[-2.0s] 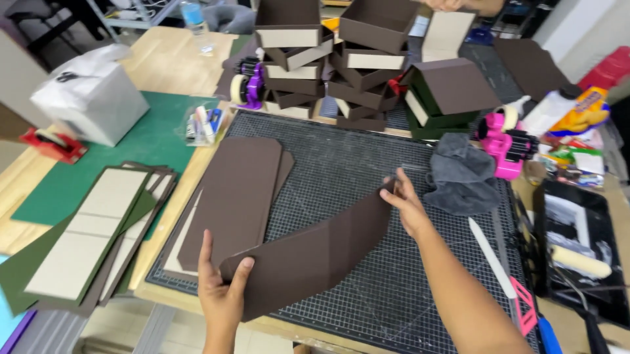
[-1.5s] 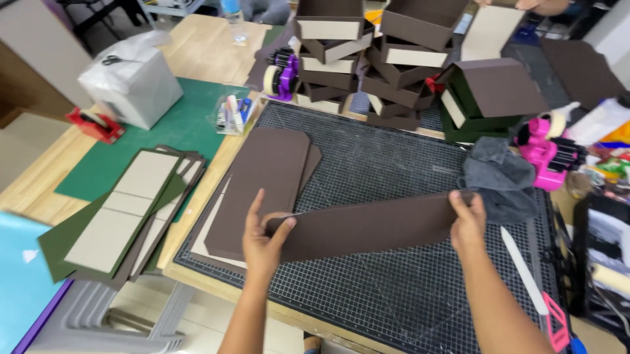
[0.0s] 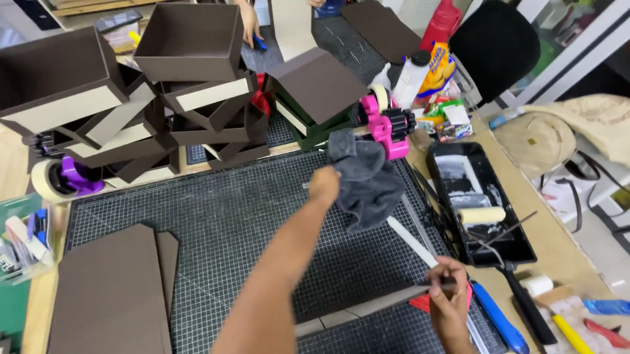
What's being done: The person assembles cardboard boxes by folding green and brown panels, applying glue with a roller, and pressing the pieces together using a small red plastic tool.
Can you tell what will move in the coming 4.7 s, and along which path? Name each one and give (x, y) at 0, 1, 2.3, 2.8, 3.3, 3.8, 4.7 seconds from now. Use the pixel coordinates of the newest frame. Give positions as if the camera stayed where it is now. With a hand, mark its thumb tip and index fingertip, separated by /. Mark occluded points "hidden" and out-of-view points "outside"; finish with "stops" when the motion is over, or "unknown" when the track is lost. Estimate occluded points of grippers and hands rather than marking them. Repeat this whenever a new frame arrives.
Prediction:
brown cardboard panel with cream lining: (340, 318) (354, 308) (332, 321) (298, 343) outside (289, 347) (289, 347)
dark gray cloth: (366, 182) (297, 221) stops
small red plastic scraper: (421, 303) (421, 303) (411, 298) (331, 343) outside outside (430, 341)
left hand: (336, 175)/(337, 180) (372, 311)/(372, 248) (337, 340)/(337, 269) outside/(272, 305) outside/(235, 317) outside outside
right hand: (432, 286)/(438, 260) (432, 279)/(444, 256) (405, 296)/(413, 272) (328, 341)/(336, 310) outside/(255, 342) outside (406, 319)/(440, 290)

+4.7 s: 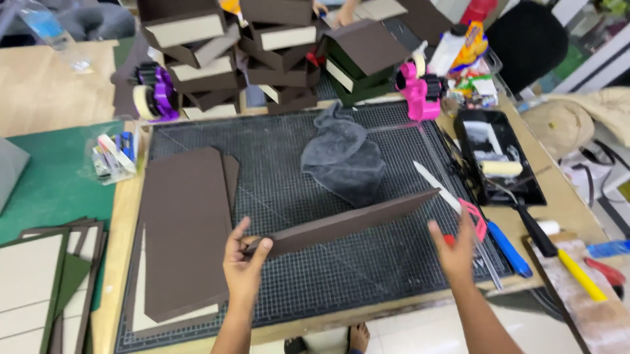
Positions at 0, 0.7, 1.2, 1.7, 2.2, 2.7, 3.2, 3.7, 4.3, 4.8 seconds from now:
left hand: (266, 243)/(246, 220) (306, 231)/(267, 219) (413, 215)/(406, 215) (408, 216)/(399, 212) (391, 218)/(385, 213) (362, 217)/(354, 212) (330, 221)/(326, 214) (303, 224)/(299, 220) (293, 222)/(285, 219) (282, 222)/(278, 218)
right hand: (434, 229)/(465, 210) (430, 197)/(447, 186) (430, 204)/(448, 187) (430, 209)/(422, 208) (397, 216)/(391, 214) (371, 215)/(366, 212) (350, 216)/(347, 215) (322, 220)/(319, 214) (313, 222)/(300, 213) (426, 197)/(417, 195)

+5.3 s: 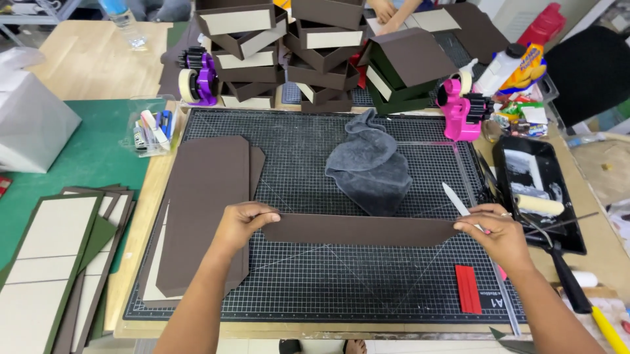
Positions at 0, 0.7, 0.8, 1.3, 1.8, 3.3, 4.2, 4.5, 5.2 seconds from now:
brown cardboard panel with cream lining: (362, 230) (360, 234) (363, 234) (375, 233) (381, 235) (349, 227) stops
small red plastic scraper: (468, 289) (468, 289) (468, 289) (468, 289) (468, 289) (466, 296) (366, 206) (357, 201) (364, 168)
left hand: (278, 218)/(280, 216) (367, 227)/(354, 225) (364, 225)/(350, 223) (337, 216)/(331, 215) (297, 227)/(301, 224) (381, 312)/(383, 276) (361, 230)/(356, 212) (356, 231)/(355, 217) (353, 220)/(351, 211)
right hand: (459, 230)/(458, 224) (365, 227)/(364, 224) (373, 225)/(371, 223) (432, 224)/(428, 221) (485, 238)/(478, 230) (467, 291)/(484, 278) (375, 222)/(369, 210) (365, 210)/(365, 202) (369, 179)/(361, 170)

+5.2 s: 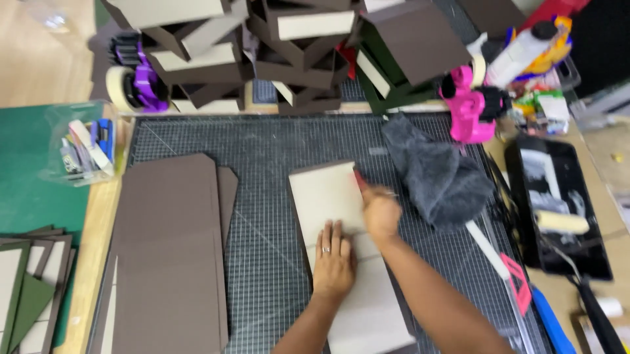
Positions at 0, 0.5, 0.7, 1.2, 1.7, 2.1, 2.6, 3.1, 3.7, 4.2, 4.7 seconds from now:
small red plastic scraper: (361, 181) (336, 182) (377, 173) (365, 205) (376, 218) (376, 219) (369, 224) (375, 250) (378, 249) (383, 230) (401, 251)
right hand: (367, 195)/(358, 185) (352, 192)/(344, 179) (387, 180)/(378, 168) (379, 219)/(370, 210) (384, 224)/(373, 213) (389, 221)/(377, 215) (387, 227)/(371, 219) (392, 255)/(386, 245) (398, 253)/(384, 247) (396, 234)/(387, 225) (414, 266)/(411, 254)

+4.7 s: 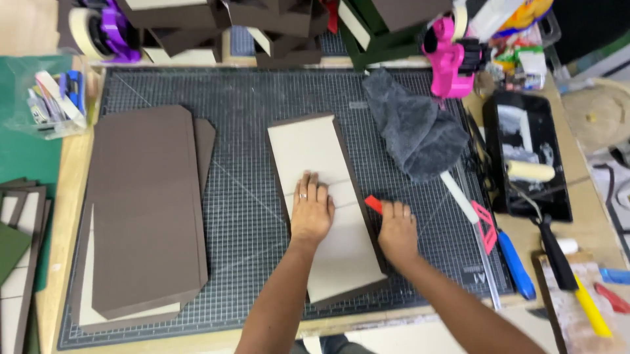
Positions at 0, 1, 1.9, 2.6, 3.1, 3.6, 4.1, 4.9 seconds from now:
small red plastic scraper: (375, 205) (357, 259) (376, 251) (356, 210) (366, 235) (377, 261) (336, 140) (368, 250)
right hand: (387, 217)/(384, 206) (379, 263)/(367, 254) (390, 251)/(380, 246) (371, 207)/(360, 204) (389, 243)/(372, 231) (395, 263)/(380, 260) (355, 148)/(344, 140) (401, 252)/(373, 240)

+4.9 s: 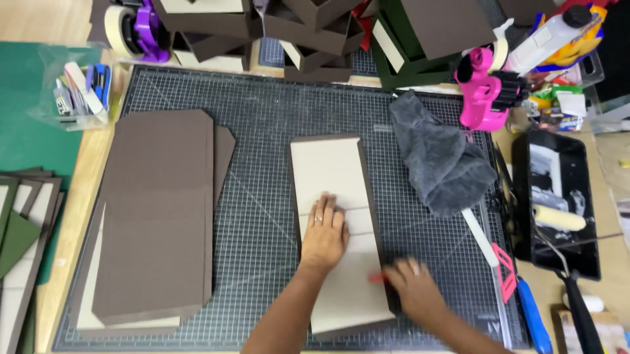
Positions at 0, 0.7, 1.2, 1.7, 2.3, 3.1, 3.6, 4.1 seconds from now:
brown cardboard panel with cream lining: (339, 229) (336, 223) (337, 225) (335, 227) (334, 222) (334, 232) (333, 233) (325, 243)
small red plastic scraper: (378, 278) (358, 143) (366, 206) (362, 206) (365, 229) (422, 288) (482, 301) (482, 301)
left hand: (346, 223)/(341, 211) (347, 223)/(339, 214) (347, 224)/(340, 212) (347, 223)/(340, 211) (347, 222)/(340, 210) (343, 221)/(340, 209) (310, 225)/(285, 205) (307, 211)/(297, 201)
right hand: (412, 284)/(384, 267) (375, 157)/(368, 146) (386, 210)/(370, 204) (382, 209)/(369, 201) (388, 233)/(374, 227) (425, 300)/(412, 284) (359, 282)/(376, 256) (333, 332)/(341, 283)

